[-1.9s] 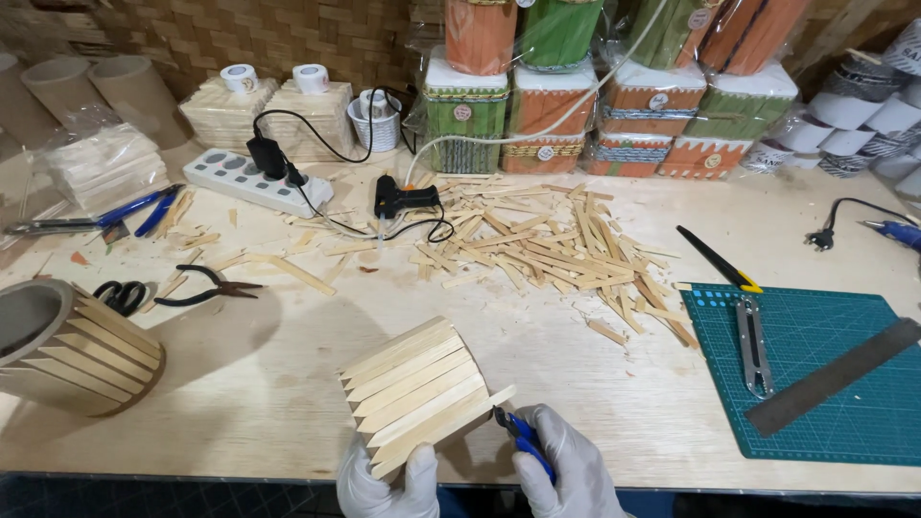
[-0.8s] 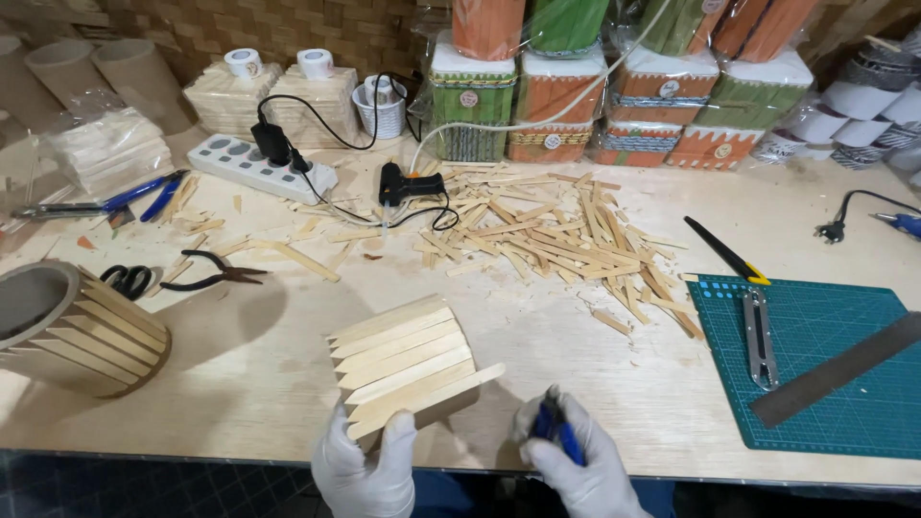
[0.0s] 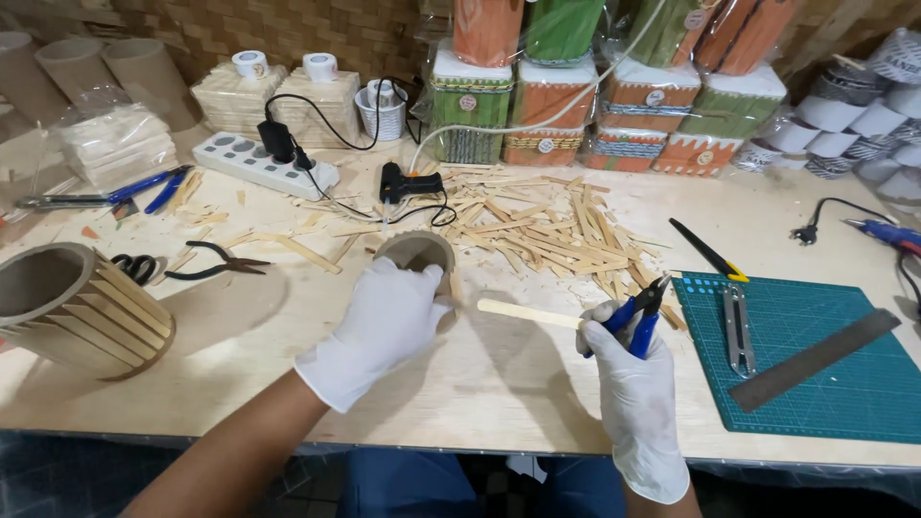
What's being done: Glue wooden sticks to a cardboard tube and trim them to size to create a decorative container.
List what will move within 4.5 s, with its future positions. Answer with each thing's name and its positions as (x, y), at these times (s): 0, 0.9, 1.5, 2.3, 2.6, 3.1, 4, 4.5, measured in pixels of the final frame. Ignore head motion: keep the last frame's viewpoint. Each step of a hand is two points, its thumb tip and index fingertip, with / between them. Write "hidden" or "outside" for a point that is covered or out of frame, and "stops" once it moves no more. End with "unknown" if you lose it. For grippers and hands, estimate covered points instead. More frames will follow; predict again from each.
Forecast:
cardboard tube partly covered with sticks: (417, 273) (425, 250) stops
blue-handled flush cutters: (639, 312) (606, 369) (572, 358) (574, 360) (563, 383) (576, 430) (571, 412) (562, 394)
flat wooden craft stick: (532, 315) (499, 375) (511, 328) (479, 342) (487, 356) (512, 382) (510, 378) (507, 364)
left hand: (441, 308)/(424, 286) (515, 361)/(541, 392) (513, 341)/(499, 355) (480, 353)/(497, 328) (490, 360)/(502, 376) (507, 386)/(529, 388) (508, 383)/(534, 380) (502, 371)/(500, 394)
right hand: (585, 325)/(599, 316) (561, 360)/(570, 351) (575, 372)/(560, 364) (567, 373)/(572, 378) (558, 395)/(557, 399) (566, 438)/(575, 441) (561, 428)/(553, 382) (551, 404)/(542, 377)

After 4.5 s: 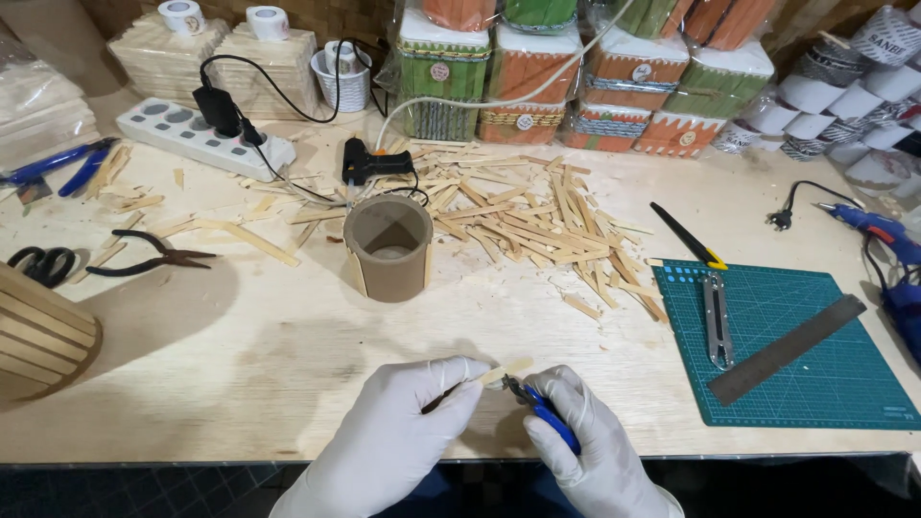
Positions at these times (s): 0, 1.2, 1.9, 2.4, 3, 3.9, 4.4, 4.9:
flat wooden craft stick: (482, 380) (473, 365) (475, 372) (473, 378) (474, 376) (470, 350) (481, 362) (482, 368)
left hand: (477, 388)/(474, 413) (470, 374)/(482, 394) (469, 379)/(497, 378) (468, 385)/(483, 402) (469, 384)/(495, 371) (466, 357)/(474, 352) (482, 371)/(482, 361) (479, 374)/(481, 365)
right hand: (530, 422)/(519, 388) (510, 410)/(529, 382) (515, 411)/(531, 385) (512, 420)/(510, 383) (509, 405)/(513, 400) (531, 408)/(540, 397) (528, 421)/(536, 409) (525, 425)/(519, 377)

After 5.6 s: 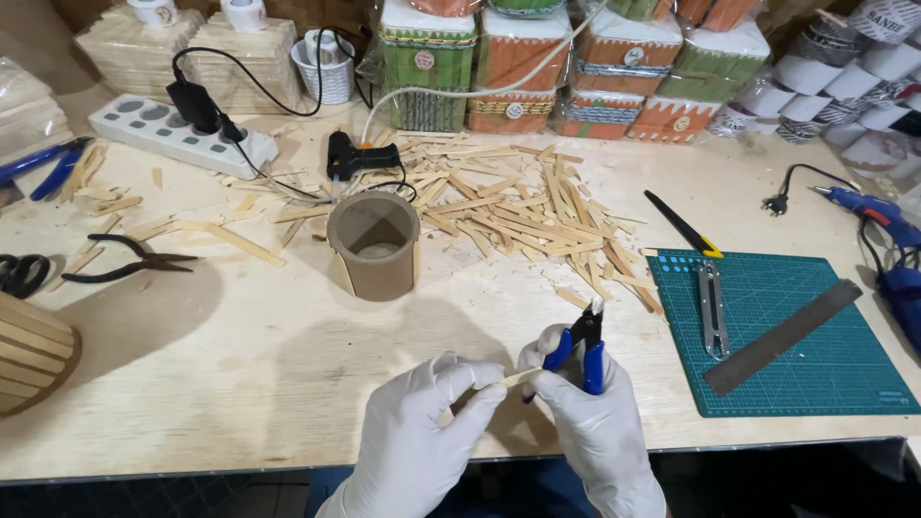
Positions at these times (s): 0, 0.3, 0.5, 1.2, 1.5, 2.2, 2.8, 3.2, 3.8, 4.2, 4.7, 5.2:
blue-handled flush cutters: (578, 345) (558, 350) (574, 346) (590, 225) (542, 389) (538, 432) (541, 433) (542, 435) (523, 413) (560, 377) (565, 371) (535, 377)
flat wooden craft stick: (499, 383) (498, 398) (495, 385) (449, 363) (463, 396) (473, 403) (475, 408) (479, 414) (469, 398) (455, 395) (490, 354) (443, 368)
left hand: (500, 388)/(502, 374) (506, 399)/(507, 397) (494, 393)/(486, 392) (455, 367)/(465, 380) (466, 401)/(477, 402) (480, 407)/(485, 415) (485, 412)/(492, 427) (483, 424)/(497, 418) (475, 406)/(483, 403) (466, 398)/(475, 406) (380, 353)/(378, 298) (438, 356)/(468, 372)
right hand: (529, 373)/(539, 349) (520, 376)/(525, 355) (518, 371)/(536, 345) (573, 226)/(577, 212) (524, 405)/(513, 363) (535, 455)/(550, 396) (529, 446)/(529, 411) (527, 451)/(526, 409) (502, 417)/(518, 421) (534, 380)/(531, 382) (534, 373)/(538, 370) (531, 375)/(515, 351)

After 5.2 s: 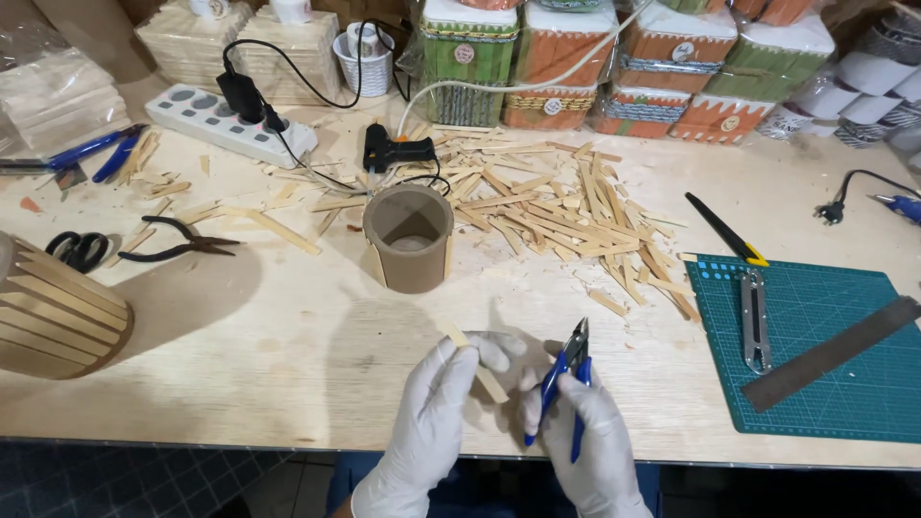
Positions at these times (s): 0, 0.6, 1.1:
blue-handled flush cutters: (566, 377) (612, 351) (534, 361)
flat wooden craft stick: (475, 363) (464, 342) (489, 352)
left hand: (471, 350)/(500, 368) (457, 334)/(479, 353) (490, 356)/(512, 364)
right hand: (561, 375)/(545, 349) (656, 345)/(593, 300) (541, 386)/(521, 341)

